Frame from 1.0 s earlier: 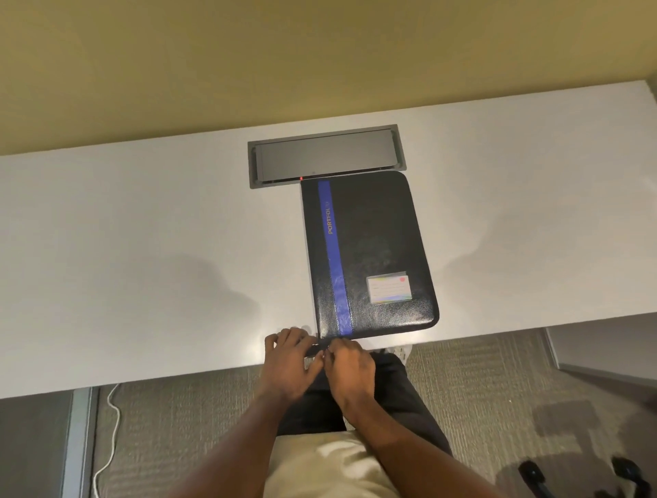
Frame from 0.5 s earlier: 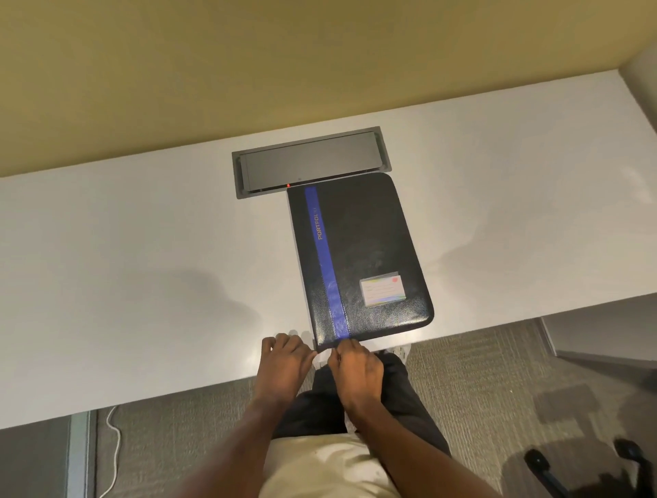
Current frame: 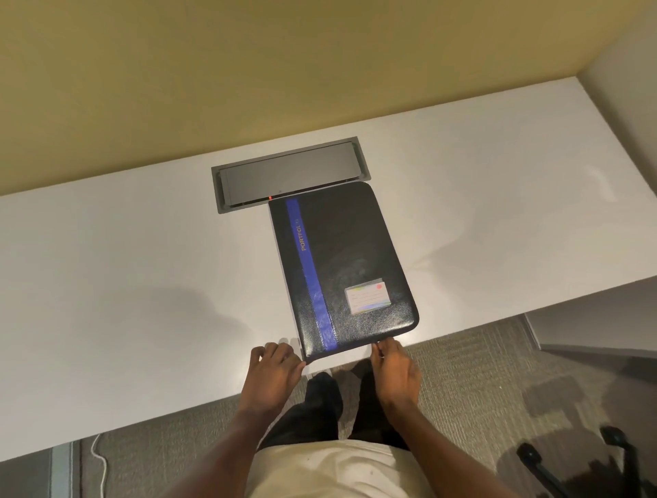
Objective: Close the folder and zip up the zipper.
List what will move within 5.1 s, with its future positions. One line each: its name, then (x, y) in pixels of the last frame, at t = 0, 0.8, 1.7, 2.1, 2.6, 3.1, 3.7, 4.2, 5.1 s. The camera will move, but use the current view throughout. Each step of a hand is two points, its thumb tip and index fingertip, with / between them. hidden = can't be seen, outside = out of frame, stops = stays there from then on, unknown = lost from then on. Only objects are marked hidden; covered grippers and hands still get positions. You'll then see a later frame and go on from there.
black zippered portfolio folder with blue stripe: (342, 268) (341, 260) (342, 263) (343, 261) (345, 262) (342, 260) (342, 257) (343, 253) (342, 249)
left hand: (301, 363)/(297, 368) (372, 346)/(357, 291) (369, 346)/(359, 299) (368, 336)/(357, 298) (330, 205)/(316, 186) (322, 196)/(313, 189) (320, 200)/(317, 185) (324, 196)/(322, 183) (331, 198)/(329, 184)
right hand: (380, 347)/(381, 352) (382, 350)/(381, 350) (415, 273)/(414, 274) (405, 250)/(406, 254) (405, 249)/(404, 255) (402, 244)/(400, 245) (381, 189)/(380, 187) (359, 171)/(354, 171) (288, 185)/(286, 189)

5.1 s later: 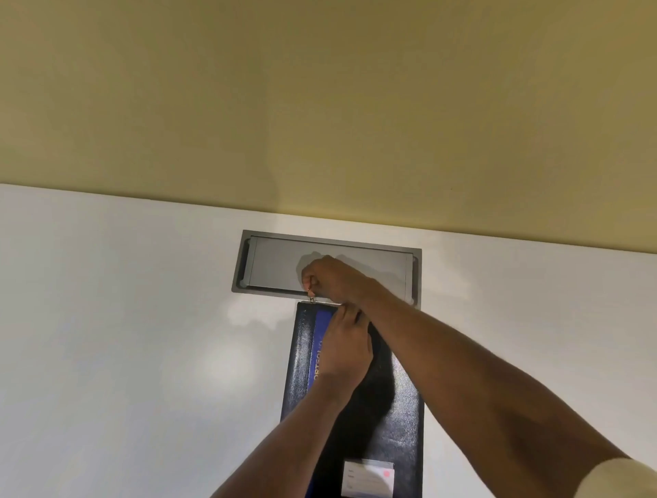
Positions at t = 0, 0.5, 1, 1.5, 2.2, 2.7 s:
black zippered portfolio folder with blue stripe: (354, 409) (354, 417) (353, 431) (352, 426) (301, 350) (289, 339)
left hand: (364, 329)/(368, 309) (351, 336)/(344, 307) (307, 384)/(284, 352) (306, 432)/(294, 415) (245, 341)/(247, 347) (236, 323)/(237, 328)
right hand: (320, 289)/(316, 296) (343, 290)/(342, 274) (387, 395)/(417, 369) (390, 452)/(419, 436) (342, 359)/(365, 345) (331, 345)/(343, 336)

